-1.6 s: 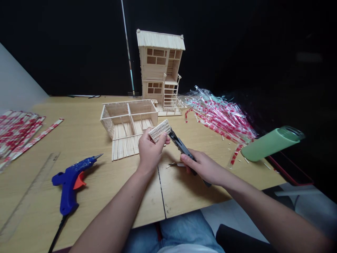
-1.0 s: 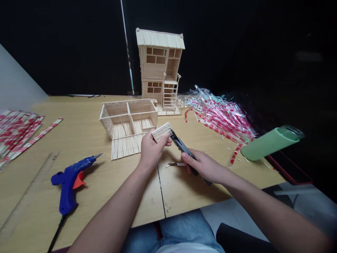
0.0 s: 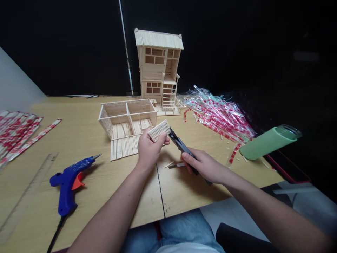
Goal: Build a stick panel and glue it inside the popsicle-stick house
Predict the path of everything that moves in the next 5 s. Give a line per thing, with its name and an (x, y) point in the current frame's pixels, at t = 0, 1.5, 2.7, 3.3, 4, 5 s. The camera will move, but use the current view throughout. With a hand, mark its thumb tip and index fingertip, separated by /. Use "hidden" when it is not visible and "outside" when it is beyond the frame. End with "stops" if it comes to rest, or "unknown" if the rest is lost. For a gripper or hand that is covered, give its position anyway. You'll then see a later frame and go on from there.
black cutting pliers: (184, 149) (184, 148) (182, 145) (182, 146) (183, 147) (190, 143)
right hand: (180, 153)/(186, 166) (179, 153)/(186, 165) (176, 151)/(186, 163) (179, 149)/(188, 165) (180, 150)/(190, 165) (189, 149)/(196, 154)

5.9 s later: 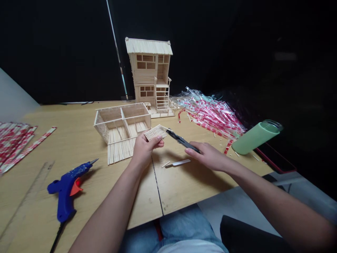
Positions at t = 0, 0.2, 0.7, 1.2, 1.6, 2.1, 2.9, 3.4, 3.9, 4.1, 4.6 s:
small wooden stick panel: (155, 134) (156, 134) (157, 135) (153, 133) (154, 134) (161, 141) (160, 137) (162, 139) (159, 138) (159, 138) (160, 142)
black cutting pliers: (184, 143) (183, 146) (188, 138) (187, 137) (186, 138) (190, 140) (194, 139) stops
white craft knife: (179, 163) (179, 163) (179, 163) (179, 163) (179, 163) (179, 163) (179, 158) (210, 128) (203, 132) (200, 135) (188, 142)
left hand: (164, 136)/(159, 134) (165, 136)/(160, 135) (165, 137)/(160, 136) (161, 135)/(155, 134) (162, 135)/(156, 134) (167, 143)/(162, 142) (165, 137)/(161, 138) (167, 137)/(164, 142) (164, 137)/(160, 142) (163, 136)/(159, 139) (164, 139)/(157, 139)
right hand: (183, 149)/(192, 156) (184, 153)/(191, 161) (187, 143)/(194, 147) (184, 144)/(192, 137) (185, 144)/(192, 136) (188, 145)/(192, 137) (185, 159)/(181, 159) (215, 127)/(212, 130) (202, 107)/(205, 107) (205, 108)/(204, 108) (191, 128)/(182, 142)

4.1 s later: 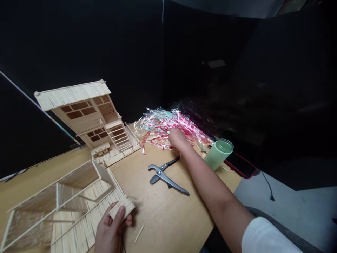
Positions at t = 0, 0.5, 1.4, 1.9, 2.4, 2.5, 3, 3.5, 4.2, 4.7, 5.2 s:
small wooden stick panel: (122, 209) (119, 230) outside outside outside outside outside outside outside outside outside
white craft knife: (171, 171) (157, 198) (133, 241) (137, 236) (140, 243) (140, 240) (152, 214) (145, 241) (149, 240) (147, 243) (146, 240)
left hand: (126, 207)/(125, 206) (122, 226)/(117, 219) (109, 249)/(113, 247) (116, 252)/outside outside outside outside outside (126, 251)/outside (128, 252)/outside outside
right hand: (168, 135)/(168, 134) (153, 189)/(149, 209) (130, 250)/outside (133, 246)/(130, 249) outside (135, 251)/(134, 251) (149, 222)/(149, 226) (142, 249)/outside (145, 246)/(144, 250) (142, 252)/outside (141, 250)/outside

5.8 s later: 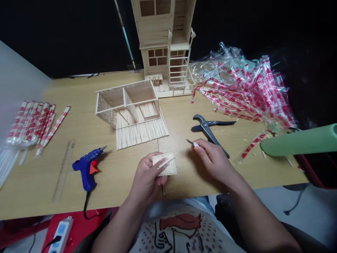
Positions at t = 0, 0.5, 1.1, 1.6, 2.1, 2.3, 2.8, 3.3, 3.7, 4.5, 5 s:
small wooden stick panel: (165, 164) (168, 166) (167, 166) (159, 164) (155, 167) (154, 164) (154, 167) (157, 161) (153, 160) (149, 158) (152, 161)
white craft knife: (195, 144) (182, 162) (192, 149) (183, 154) (185, 142) (179, 153) (175, 163) (193, 152) (183, 159) (178, 154) (162, 161)
left hand: (172, 160)/(166, 161) (175, 163)/(168, 163) (172, 160)/(168, 165) (165, 161)/(162, 162) (159, 164)/(157, 165) (159, 162)/(156, 162) (161, 165)/(155, 164) (160, 159)/(157, 160) (155, 159)/(155, 160) (152, 159)/(157, 150) (151, 160)/(157, 152)
right hand: (194, 148)/(193, 153) (182, 164)/(179, 165) (188, 153)/(183, 155) (171, 158)/(173, 161) (174, 147)/(176, 156) (165, 153)/(167, 154) (169, 156)/(168, 159) (181, 148)/(178, 149) (161, 162)/(163, 162) (173, 159)/(168, 152) (163, 165)/(159, 166)

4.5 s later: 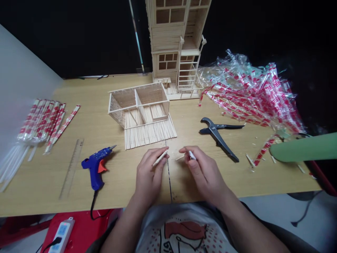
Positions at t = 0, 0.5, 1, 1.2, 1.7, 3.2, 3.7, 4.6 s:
small wooden stick panel: (161, 157) (164, 161) (164, 162) (164, 163) (164, 167) (170, 167) (169, 175) (159, 110)
white craft knife: (191, 155) (175, 161) (174, 159) (175, 160) (176, 162) (192, 153) (189, 152) (165, 108)
left hand: (164, 159)/(169, 150) (163, 160)/(169, 152) (165, 159)/(168, 152) (166, 159)/(168, 155) (167, 162)/(170, 160) (178, 167)/(180, 164) (176, 163)/(180, 171) (148, 126)/(148, 123)
right hand: (186, 160)/(181, 153) (177, 165)/(171, 166) (175, 161)/(170, 163) (175, 161)/(170, 163) (176, 164)/(172, 165) (176, 159)/(176, 158) (176, 158)/(174, 157) (166, 109)/(165, 110)

